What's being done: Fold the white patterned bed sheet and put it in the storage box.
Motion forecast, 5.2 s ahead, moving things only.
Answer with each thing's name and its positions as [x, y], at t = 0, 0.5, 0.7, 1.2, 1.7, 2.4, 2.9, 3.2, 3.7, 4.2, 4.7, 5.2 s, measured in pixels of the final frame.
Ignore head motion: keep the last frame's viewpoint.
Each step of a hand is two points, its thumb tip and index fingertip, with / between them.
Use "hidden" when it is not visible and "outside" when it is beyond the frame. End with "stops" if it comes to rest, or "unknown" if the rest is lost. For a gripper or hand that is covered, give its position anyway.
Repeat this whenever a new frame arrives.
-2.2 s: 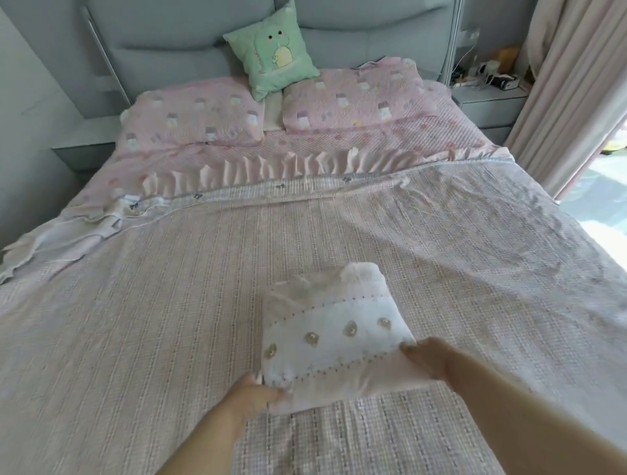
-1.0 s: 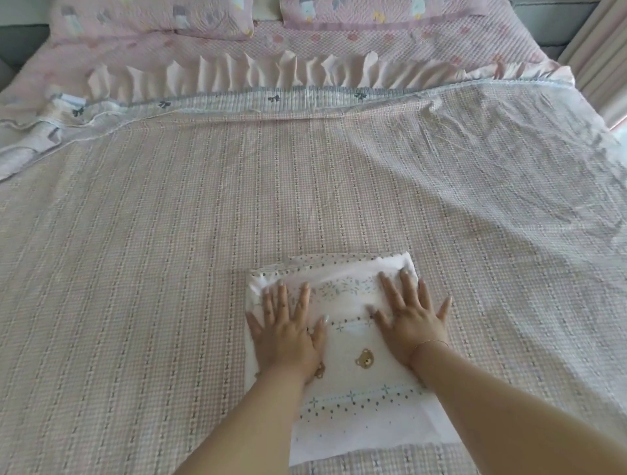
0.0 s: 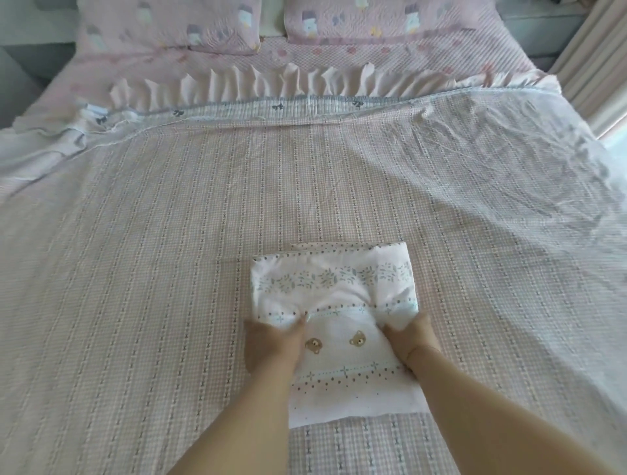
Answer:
folded white bear-patterned sheet: [336, 336] [291, 391] [172, 443] hidden hidden hidden hidden hidden outside outside outside outside
left hand: [303, 313]/[244, 323] [209, 382]/[205, 394] outside unknown
right hand: [377, 320]/[412, 319] [357, 360]/[377, 347] [264, 383]/[291, 351] unknown

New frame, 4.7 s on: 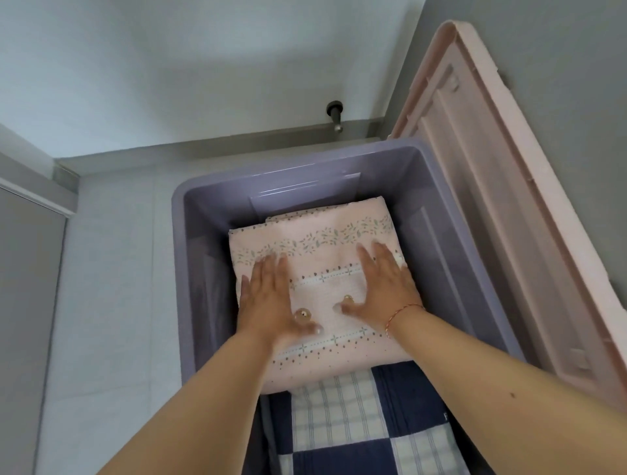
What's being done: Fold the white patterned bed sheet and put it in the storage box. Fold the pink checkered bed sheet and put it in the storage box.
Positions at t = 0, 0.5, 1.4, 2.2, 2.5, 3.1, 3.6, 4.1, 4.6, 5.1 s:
folded white bear-patterned sheet: [321, 294] [322, 295] [333, 301] stops
left hand: [317, 318]/[276, 251] [313, 330]/[279, 259] [409, 403]/[307, 252] unknown
right hand: [336, 301]/[362, 238] [335, 319]/[355, 257] [408, 284]/[423, 249] unknown

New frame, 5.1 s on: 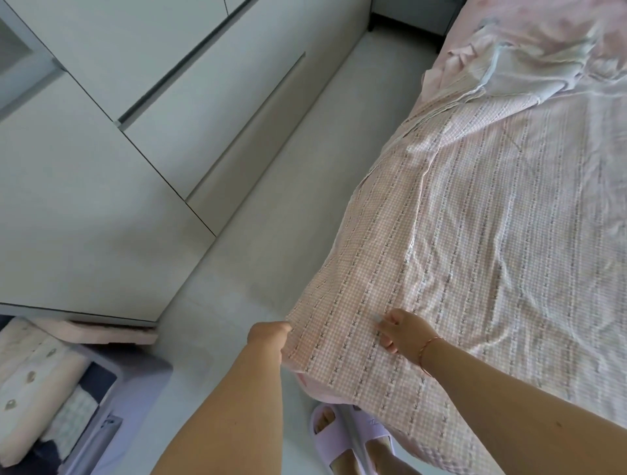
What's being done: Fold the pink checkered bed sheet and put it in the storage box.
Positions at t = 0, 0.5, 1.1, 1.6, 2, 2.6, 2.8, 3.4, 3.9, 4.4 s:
pink checkered bed sheet: [500, 245] [500, 245] [500, 245] [500, 245] [626, 309] outside outside outside outside outside
left hand: [291, 327]/[283, 334] [268, 312]/[277, 304] [405, 288]/[392, 269] outside outside unknown
right hand: [372, 316]/[384, 333] [384, 318]/[393, 334] [436, 238]/[437, 239] [625, 288]/[543, 269] outside outside outside outside outside outside

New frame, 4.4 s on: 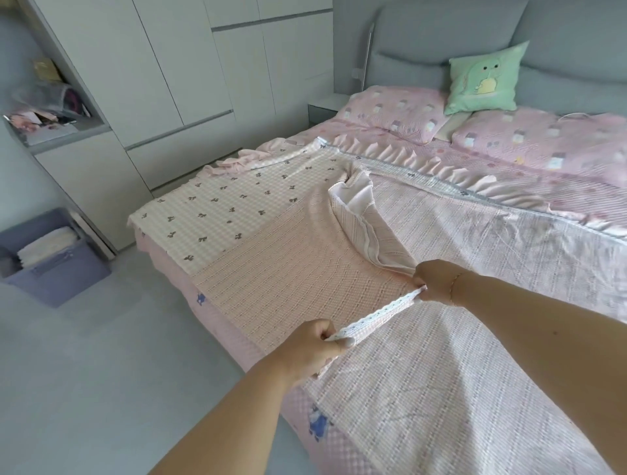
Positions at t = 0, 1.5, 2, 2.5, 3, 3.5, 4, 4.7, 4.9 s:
pink checkered bed sheet: [411, 309] [463, 321] [475, 334] [514, 354] [570, 385] [453, 340] stops
left hand: [353, 339]/[332, 346] outside outside unknown
right hand: [410, 294]/[411, 288] outside outside outside outside outside outside outside outside

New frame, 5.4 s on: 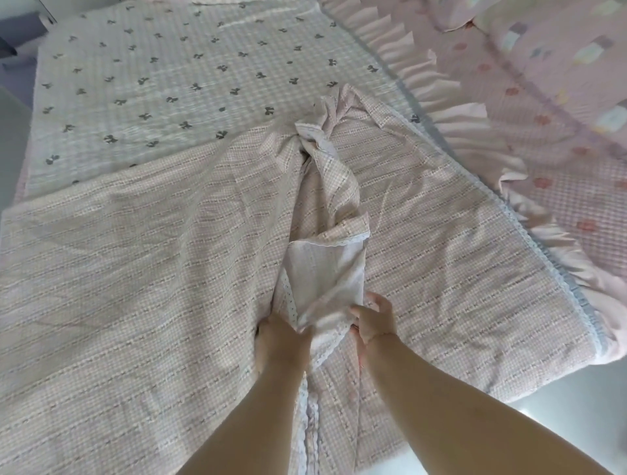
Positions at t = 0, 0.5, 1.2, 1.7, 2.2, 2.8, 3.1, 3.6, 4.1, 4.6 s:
pink checkered bed sheet: [284, 274] [286, 284] [286, 287] [295, 310] [276, 317] [302, 279] [306, 269] [310, 268] [312, 262] [306, 264]
left hand: [312, 324]/[278, 316] [323, 336]/[326, 347] [393, 382]/[389, 382] outside [520, 470]/[525, 474] [605, 319]/[568, 331] [579, 319]/[574, 318] [575, 349]/[592, 342] [572, 291]/[551, 281] [510, 278]/[497, 264]
right hand: [348, 311]/[360, 295] [338, 306]/[332, 295] [443, 358]/[444, 344] [610, 410]/[616, 411] [621, 453]/[626, 455] [597, 350]/[552, 384] [602, 318]/[536, 339] [580, 263]/[581, 285] [594, 284]/[594, 292] [584, 267]/[579, 276]

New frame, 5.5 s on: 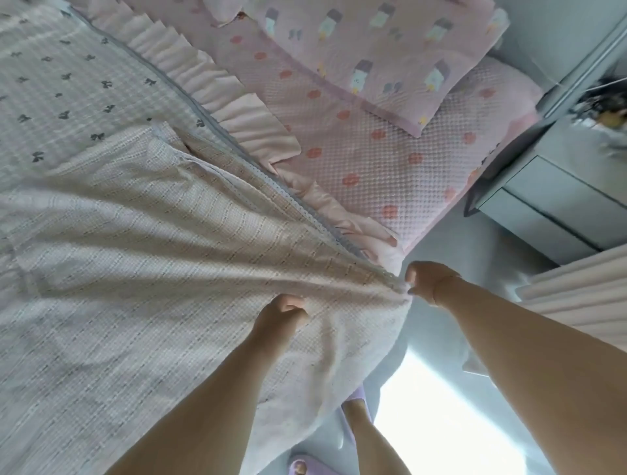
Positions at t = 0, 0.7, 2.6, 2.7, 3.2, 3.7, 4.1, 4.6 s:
pink checkered bed sheet: [157, 294] [60, 332] [161, 201] [160, 192] [123, 199] [87, 238] [94, 277] [49, 356]
left hand: [309, 315]/[307, 304] [201, 311]/[201, 297] [129, 129]/[132, 136] [133, 130]/[137, 138] [140, 156]/[137, 160] [140, 221]/[124, 212] [145, 288]/[126, 275] outside
right hand: [406, 286]/[406, 276] [300, 226]/[310, 236] [160, 88]/[171, 81] [148, 108]/[146, 94] [157, 164]/[153, 146] [167, 201]/[171, 179] [162, 266]/[170, 235] [109, 455]/[106, 397]

